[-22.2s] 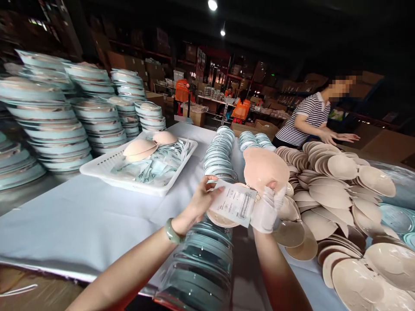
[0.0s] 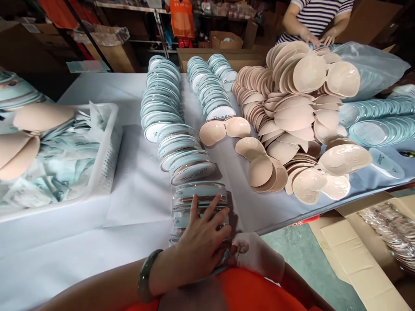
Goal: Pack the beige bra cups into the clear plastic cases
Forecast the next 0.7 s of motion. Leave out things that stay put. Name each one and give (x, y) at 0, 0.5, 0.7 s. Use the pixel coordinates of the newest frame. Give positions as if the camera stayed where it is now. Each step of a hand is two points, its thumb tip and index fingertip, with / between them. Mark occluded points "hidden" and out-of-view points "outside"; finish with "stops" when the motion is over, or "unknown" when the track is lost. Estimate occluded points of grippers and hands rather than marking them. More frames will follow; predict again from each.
clear plastic case with blue insert: (202, 255) (201, 255) (198, 263)
left hand: (224, 245)/(227, 236) (219, 243)/(225, 228) (210, 226)/(216, 200)

